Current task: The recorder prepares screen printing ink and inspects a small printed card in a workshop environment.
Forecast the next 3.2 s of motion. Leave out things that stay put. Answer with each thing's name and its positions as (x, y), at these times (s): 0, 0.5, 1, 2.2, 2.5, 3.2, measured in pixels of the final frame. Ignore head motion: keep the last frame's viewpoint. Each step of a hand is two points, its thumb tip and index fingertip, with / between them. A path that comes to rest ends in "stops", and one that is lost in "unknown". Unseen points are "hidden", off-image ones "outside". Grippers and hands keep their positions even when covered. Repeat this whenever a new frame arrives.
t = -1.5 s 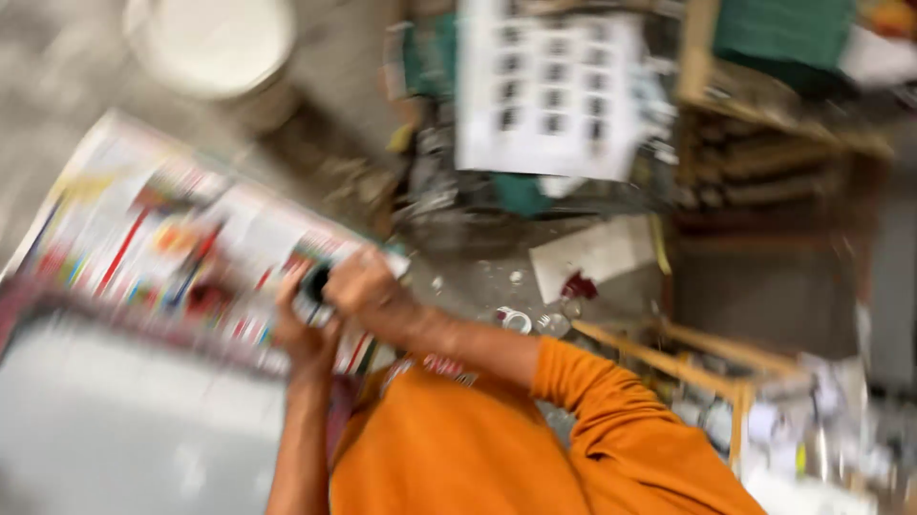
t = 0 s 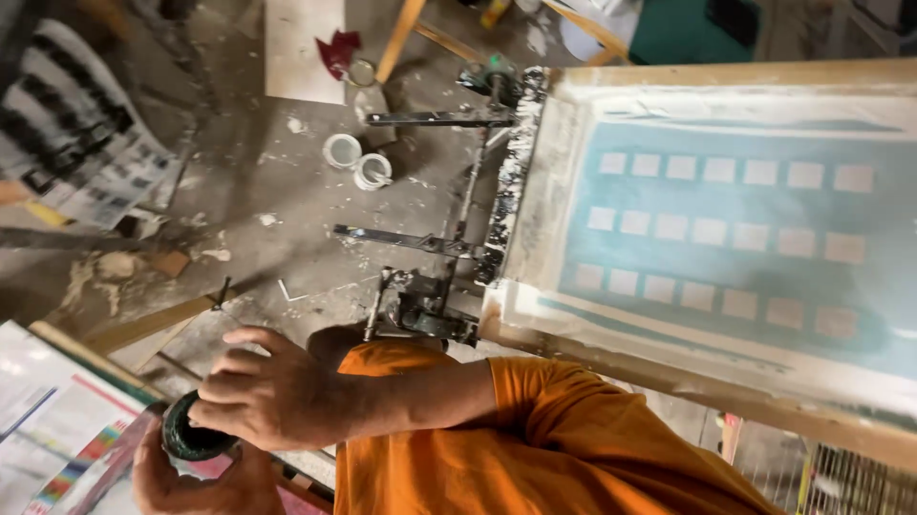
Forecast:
dark green ink jar: (196, 428) (312, 448) (401, 463) (438, 480) (442, 477) (476, 488)
right hand: (214, 426)/(204, 419) (277, 417)/(269, 414) (451, 467)/(455, 473) (491, 502)/(496, 496) (479, 499)/(485, 495) (512, 492)/(511, 492)

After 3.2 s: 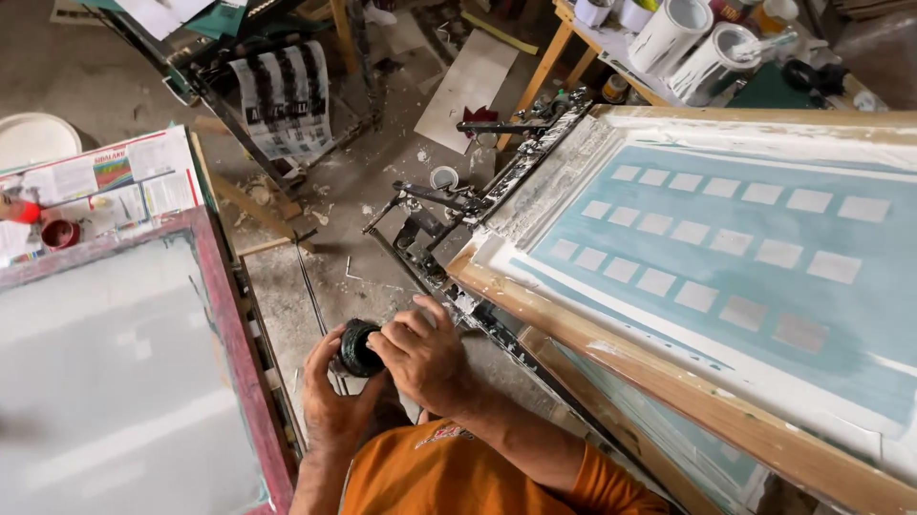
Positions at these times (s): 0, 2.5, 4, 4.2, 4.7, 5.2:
dark green ink jar: (358, 348) (312, 357) (332, 344) (325, 344) (303, 335) (255, 276)
thin ink stirring stick: hidden hidden hidden hidden (306, 332) (232, 271)
left hand: (380, 371)/(335, 341) (339, 381)/(308, 333) (343, 362)/(299, 338) (338, 362)/(292, 340) (322, 349)/(272, 328) (268, 293)/(219, 272)
right hand: (380, 348)/(376, 338) (351, 341)/(355, 349) (341, 359)/(342, 347) (345, 344)/(346, 337) (314, 328)/(304, 321) (279, 272)/(266, 263)

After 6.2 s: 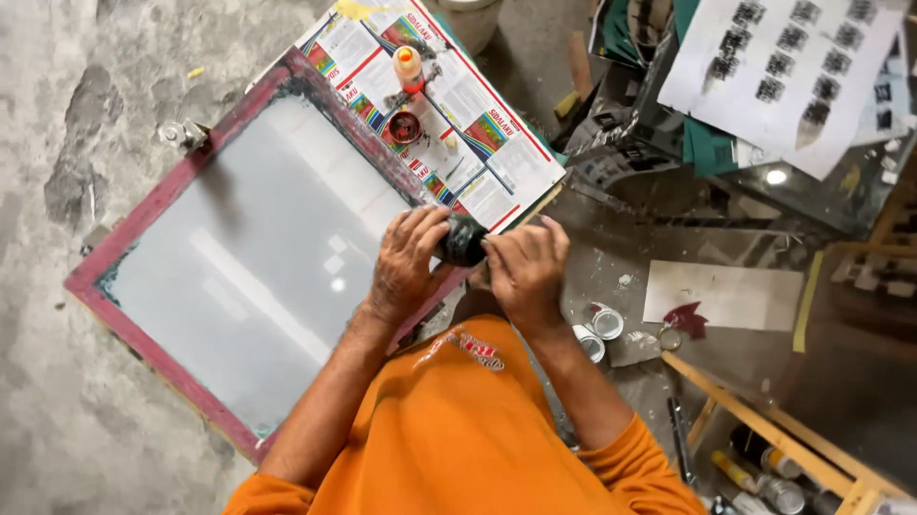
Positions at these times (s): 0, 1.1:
dark green ink jar: (460, 240) (417, 224)
thin ink stirring stick: (484, 245) (433, 217)
left hand: (461, 258)/(447, 225) (419, 243)/(390, 218)
right hand: (494, 246)/(498, 238) (439, 215)/(447, 212)

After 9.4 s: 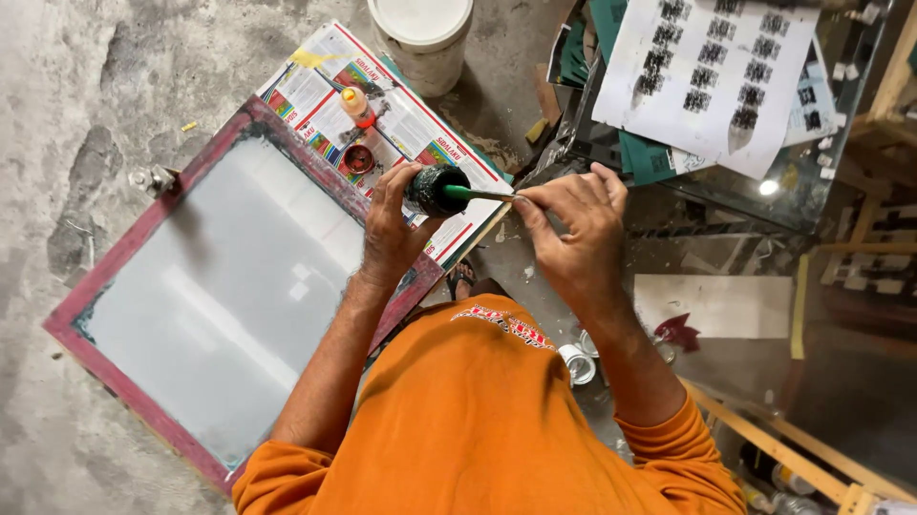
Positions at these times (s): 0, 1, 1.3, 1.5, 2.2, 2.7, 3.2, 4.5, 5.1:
dark green ink jar: (437, 190) (409, 238) (432, 242) (444, 245) (428, 227) (406, 225) (380, 240) (373, 251) (368, 248)
thin ink stirring stick: (484, 195) (436, 245) (444, 240) hidden hidden hidden hidden (396, 245) (401, 244)
left hand: (444, 212)/(416, 168) (444, 254)/(406, 213) (456, 265)/(429, 219) (468, 272)/(442, 226) (449, 254)/(429, 211) (434, 248)/(403, 206) (410, 265)/(379, 219) (407, 264)/(366, 231) (400, 262)/(362, 230)
right hand: (517, 202)/(524, 198) (463, 255)/(465, 247) (453, 236)/(444, 235) (465, 242)/(466, 240) (455, 227)/(457, 224) (421, 221)/(421, 220) (412, 235)/(405, 234) (427, 243)/(432, 237) (405, 244)/(404, 243)

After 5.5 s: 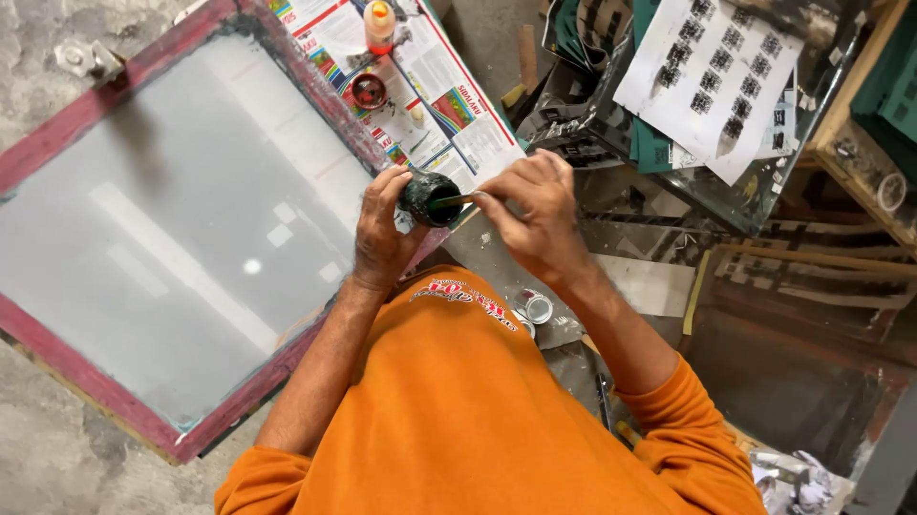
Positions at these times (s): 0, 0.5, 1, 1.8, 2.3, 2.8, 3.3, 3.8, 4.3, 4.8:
dark green ink jar: (430, 199) (457, 189) (475, 205) (379, 163) (446, 146) (399, 224) (322, 354) hidden hidden hidden
thin ink stirring stick: (458, 200) (527, 189) (503, 214) hidden hidden hidden hidden hidden hidden hidden
small ink-stained card: hidden hidden hidden hidden (523, 158) (396, 168) (121, 488) outside outside outside
left hand: (432, 214)/(408, 176) (469, 214)/(441, 166) (475, 231)/(453, 181) (409, 181)/(356, 157) (449, 172)/(421, 136) (352, 222)/(338, 200) outside/(90, 511) outside outside outside
right hand: (477, 199)/(484, 195) (573, 193)/(580, 192) (512, 219)/(515, 210) (411, 160)/(433, 132) (531, 173)/(529, 161) (429, 173)/(422, 180) (157, 446)/(174, 466) outside outside outside

